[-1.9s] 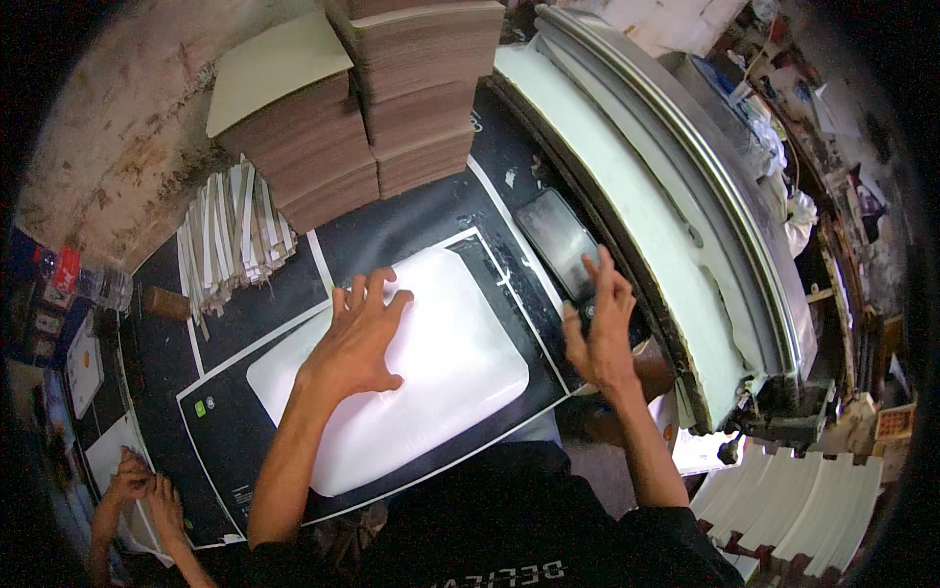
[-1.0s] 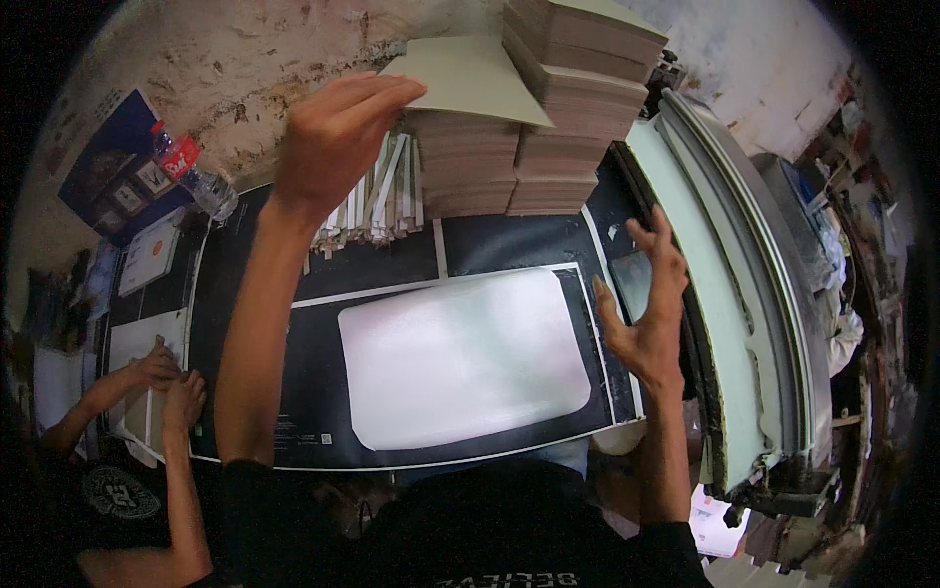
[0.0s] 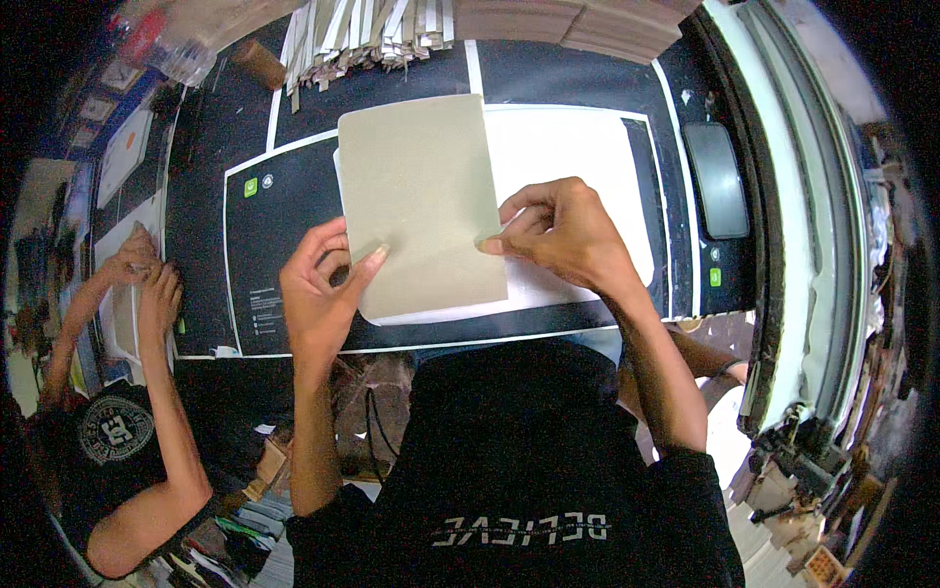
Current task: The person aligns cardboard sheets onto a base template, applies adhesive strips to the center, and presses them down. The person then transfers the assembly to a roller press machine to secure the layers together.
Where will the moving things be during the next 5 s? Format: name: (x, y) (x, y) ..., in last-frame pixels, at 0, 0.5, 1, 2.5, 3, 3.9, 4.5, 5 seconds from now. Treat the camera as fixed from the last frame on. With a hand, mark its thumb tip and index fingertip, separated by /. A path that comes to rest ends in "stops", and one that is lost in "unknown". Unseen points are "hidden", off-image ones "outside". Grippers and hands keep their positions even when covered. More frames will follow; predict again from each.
grey cardboard sheet: (421, 206) (423, 209) (422, 207) (426, 211) (430, 219) (415, 220) (402, 218) (412, 208)
left hand: (381, 254)/(354, 219) (402, 271)/(354, 235) (401, 271)/(356, 238) (403, 274)/(358, 234) (405, 281)/(358, 241) (358, 144)/(352, 158) (380, 166)/(374, 129) (419, 294)/(409, 204)
right hand: (491, 247)/(510, 229) (484, 250)/(501, 232) (485, 251)/(500, 232) (490, 257)/(507, 243) (493, 262)/(507, 245) (495, 272)/(511, 259) (479, 251)/(505, 244) (481, 252)/(509, 240)

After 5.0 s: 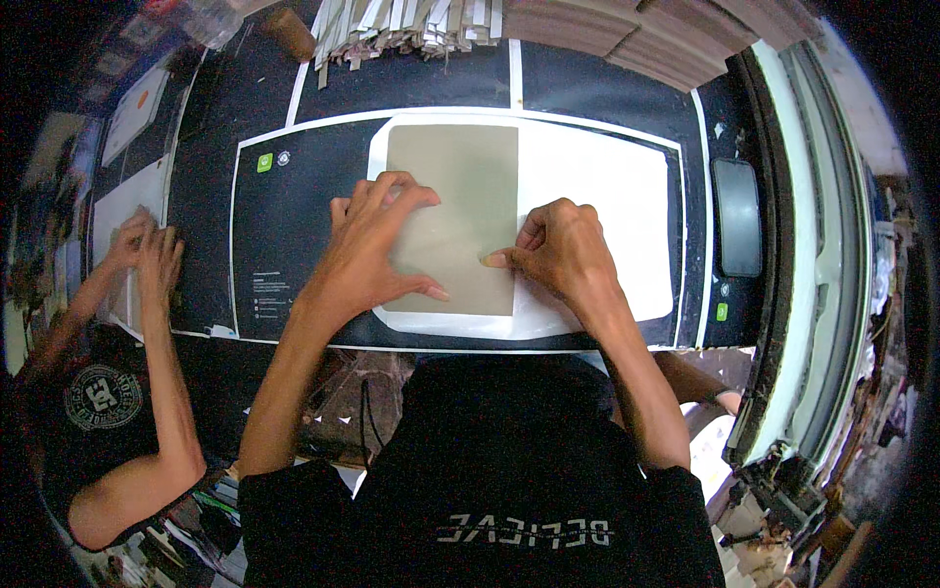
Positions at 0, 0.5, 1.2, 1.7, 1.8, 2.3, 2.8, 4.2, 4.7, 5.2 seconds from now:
white paper sheet: (523, 210) (523, 210) (523, 210) (537, 220) (534, 221) (518, 230) (522, 213) stops
grey cardboard sheet: (452, 215) (446, 186) (547, 224) stops
grey cardboard sheet: hidden hidden outside outside outside outside outside outside (362, 62) (616, 191)
left hand: (433, 294)/(434, 200) (497, 215)/(496, 153) (498, 213)/(505, 155) (642, 159)/(641, 156) (620, 163)/(631, 150) (603, 163)/(619, 142) (597, 199)/(628, 144) (114, 103)/(105, 65) (235, 166)/(233, 138) (544, 226)/(525, 178)
right hand: (500, 258)/(529, 250) (499, 261)/(523, 255) (652, 294)/(684, 276) (616, 309)/(676, 252) (611, 315)/(668, 261) (610, 313)/(697, 274) (708, 300)/(761, 270) (735, 242)/(781, 198) (748, 245)/(782, 209) (647, 249)/(647, 229)

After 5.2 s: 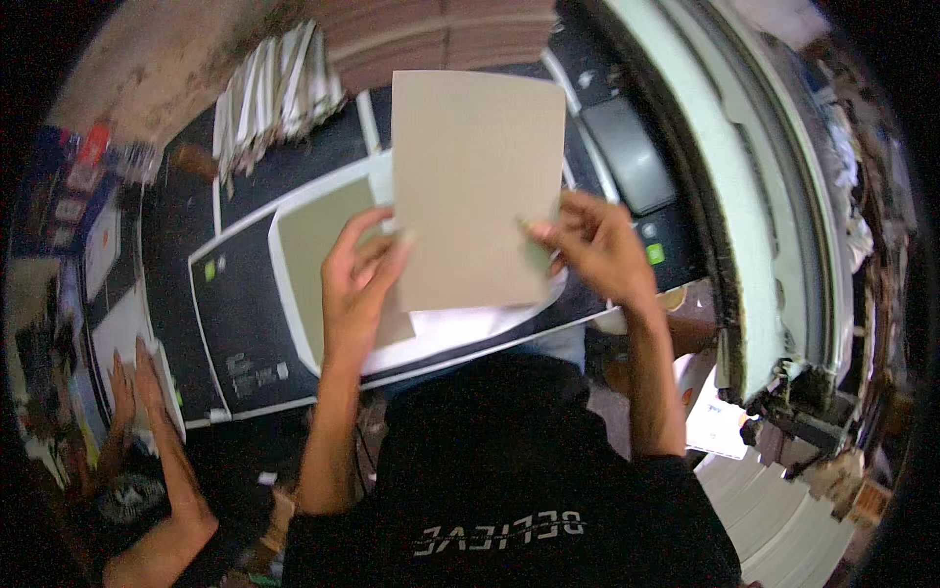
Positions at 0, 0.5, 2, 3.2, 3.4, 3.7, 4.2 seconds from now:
grey cardboard sheet: (476, 188) (475, 221) stops
black smartphone: (629, 154) (629, 154) (629, 154) (629, 154) (620, 139) (612, 136) (612, 131)
left hand: (411, 250)/(389, 215) (442, 309)/(416, 249) (447, 318)/(417, 203) (436, 319)/(405, 207) (439, 320)/(408, 208) (436, 320)/(407, 208) (317, 129)/(295, 110)
right hand: (523, 228)/(527, 208) (533, 244)/(544, 219) (537, 254)/(552, 229) (521, 231)/(564, 128) (605, 162)/(669, 95) (601, 158)/(662, 92) (596, 161)/(661, 93)

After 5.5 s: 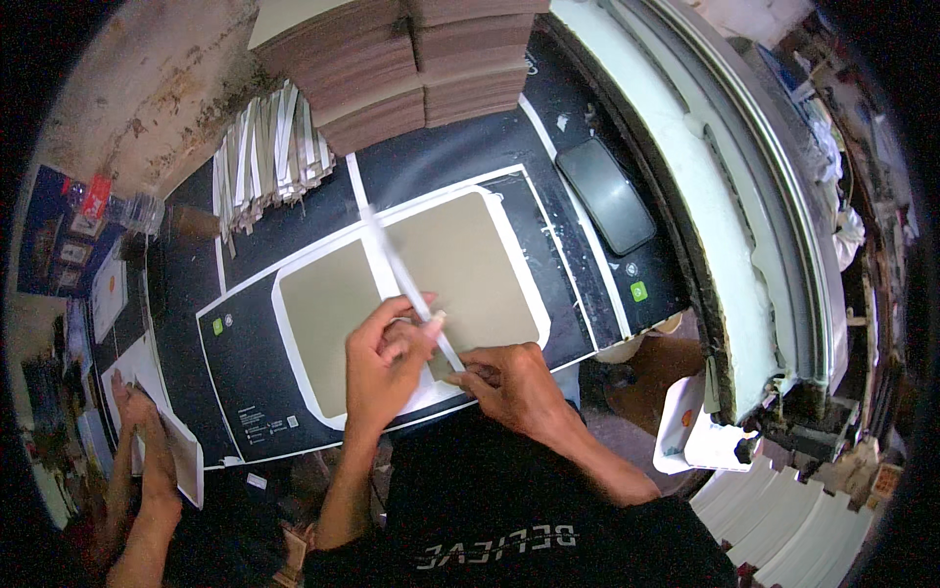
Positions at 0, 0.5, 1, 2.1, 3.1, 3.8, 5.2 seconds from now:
narrow white strip: (416, 298) (380, 317) (434, 317) (416, 312) (413, 308) (412, 309) (396, 306)
left hand: (440, 326)/(431, 310) (386, 321)/(383, 315) (428, 328)/(420, 317) (408, 307)/(390, 253) (406, 304)/(386, 249) (406, 304)/(384, 249) (399, 290)/(412, 244)
right hand: (457, 378)/(456, 366) (594, 228)/(630, 182) (449, 374)/(452, 368) (435, 357)/(433, 355) (436, 355)/(447, 346) (435, 365)/(451, 349) (408, 376)/(418, 347)

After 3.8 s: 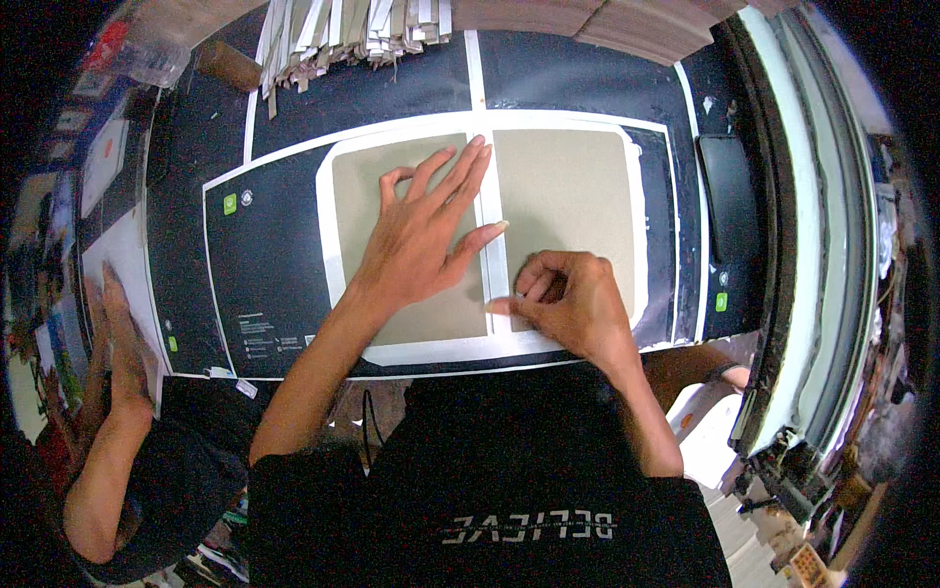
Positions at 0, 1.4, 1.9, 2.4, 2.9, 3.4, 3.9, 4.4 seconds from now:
black smartphone: (726, 198) (726, 198) (726, 198) (718, 184) (723, 170) (405, 102) (141, 131) (229, 61)
left hand: (490, 229)/(484, 156) (523, 222)/(538, 166) (472, 188)/(525, 158) (419, 204)/(419, 228) (657, 329)/(647, 221) (293, 193)/(372, 131) (110, 185)/(132, 158) (189, 74)/(210, 71)
right hand: (504, 310)/(529, 296) (492, 327)/(509, 292) (501, 317)/(510, 244) (698, 229)/(765, 172) (717, 212)/(747, 177) (518, 177)/(602, 72) (682, 213)/(701, 199) (672, 223)/(695, 205)

